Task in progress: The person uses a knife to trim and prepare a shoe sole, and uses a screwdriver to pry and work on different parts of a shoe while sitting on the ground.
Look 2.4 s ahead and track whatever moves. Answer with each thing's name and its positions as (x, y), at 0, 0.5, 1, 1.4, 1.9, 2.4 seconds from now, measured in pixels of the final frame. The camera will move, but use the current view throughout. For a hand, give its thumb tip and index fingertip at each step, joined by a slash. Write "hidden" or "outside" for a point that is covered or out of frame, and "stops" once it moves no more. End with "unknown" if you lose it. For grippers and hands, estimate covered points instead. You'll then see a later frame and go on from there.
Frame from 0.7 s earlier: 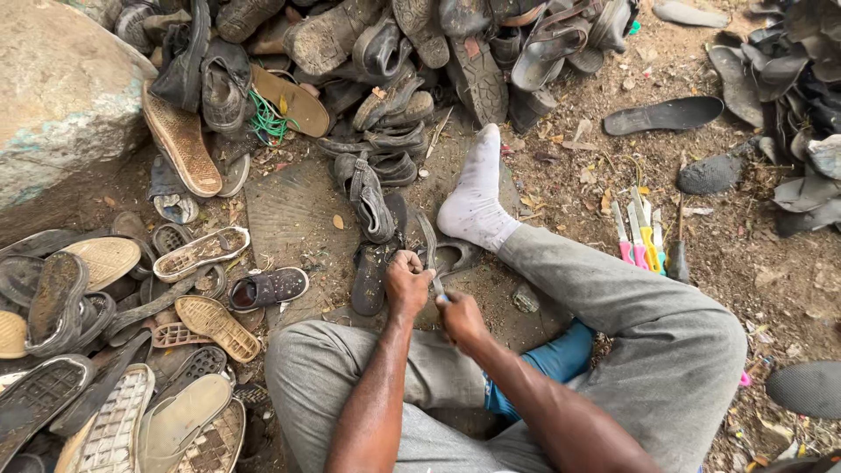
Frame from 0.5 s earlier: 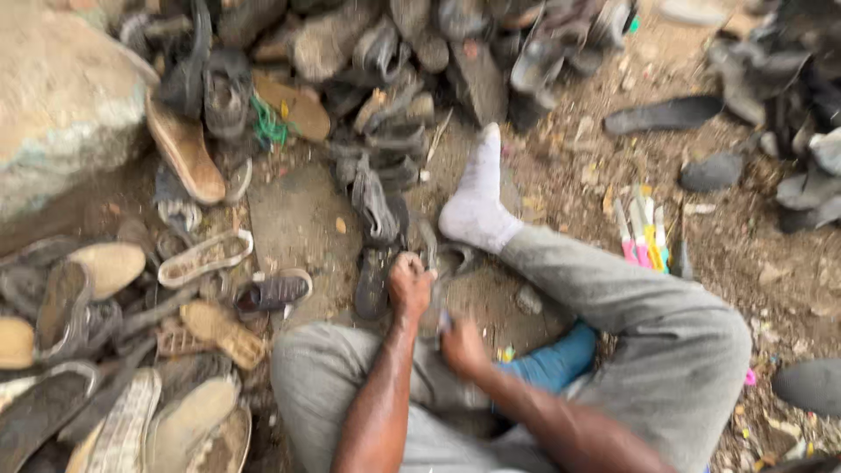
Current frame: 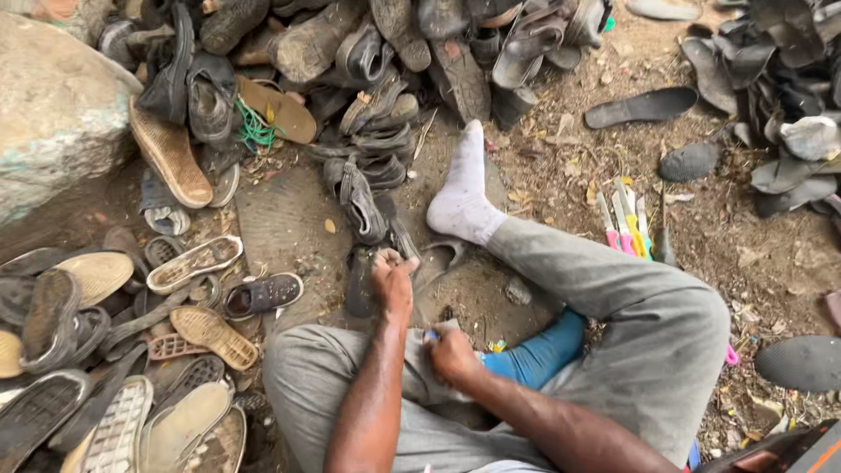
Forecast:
blue-handled knife: (428, 334) (465, 298) (471, 283) (462, 281) (454, 287) (485, 279)
dark grey curved shoe piece: (423, 256) (442, 224) (479, 232) (476, 223) (463, 223) (445, 233)
left hand: (418, 260)/(403, 258) (459, 247)/(445, 240) (473, 261)/(465, 266) (475, 248)/(467, 250) (464, 235)/(468, 234) (480, 256)/(472, 256)
right hand: (431, 332)/(429, 326) (467, 300)/(465, 295) (470, 295)/(472, 293) (460, 291)/(465, 286) (451, 292)/(456, 291) (481, 282)/(482, 278)

